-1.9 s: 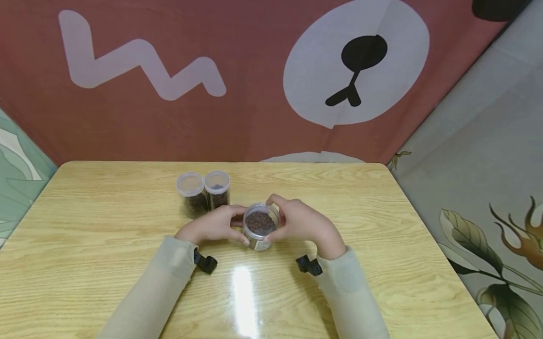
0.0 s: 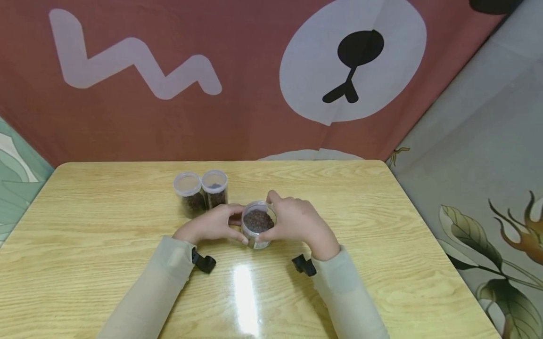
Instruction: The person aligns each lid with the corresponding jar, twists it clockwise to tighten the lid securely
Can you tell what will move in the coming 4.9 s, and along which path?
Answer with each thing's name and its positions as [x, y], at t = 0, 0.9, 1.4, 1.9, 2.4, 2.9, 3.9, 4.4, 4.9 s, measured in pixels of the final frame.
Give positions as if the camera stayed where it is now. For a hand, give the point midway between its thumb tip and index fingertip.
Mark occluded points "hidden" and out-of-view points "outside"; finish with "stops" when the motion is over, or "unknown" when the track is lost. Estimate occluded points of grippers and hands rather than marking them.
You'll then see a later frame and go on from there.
wide clear jar of brown grains: [259, 230] [259, 229] [259, 229] [258, 230] [259, 229] [257, 228] [254, 212] [252, 207] [250, 203]
clear plastic screw lid: [259, 218] [259, 218] [259, 218] [259, 218] [260, 218] [258, 217] [255, 201] [252, 196] [250, 192]
left hand: [256, 227] [256, 227] [255, 227] [256, 230] [256, 233] [251, 235] [238, 224] [237, 218] [236, 218]
right hand: [263, 222] [262, 220] [262, 220] [263, 221] [270, 223] [269, 226] [269, 208] [267, 203] [265, 201]

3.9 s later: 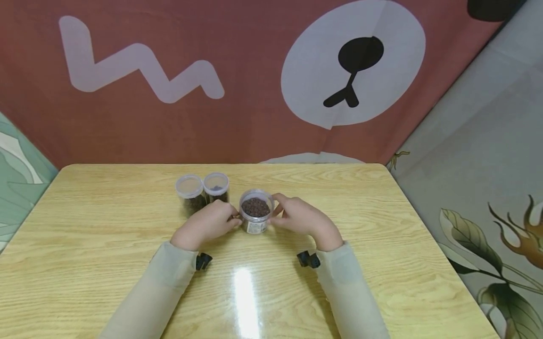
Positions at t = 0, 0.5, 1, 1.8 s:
wide clear jar of brown grains: [255, 214] [253, 209] [252, 205] [249, 201]
clear plastic screw lid: [256, 203] [254, 198] [252, 194] [249, 191]
right hand: [270, 210] [268, 206] [266, 203] [263, 200]

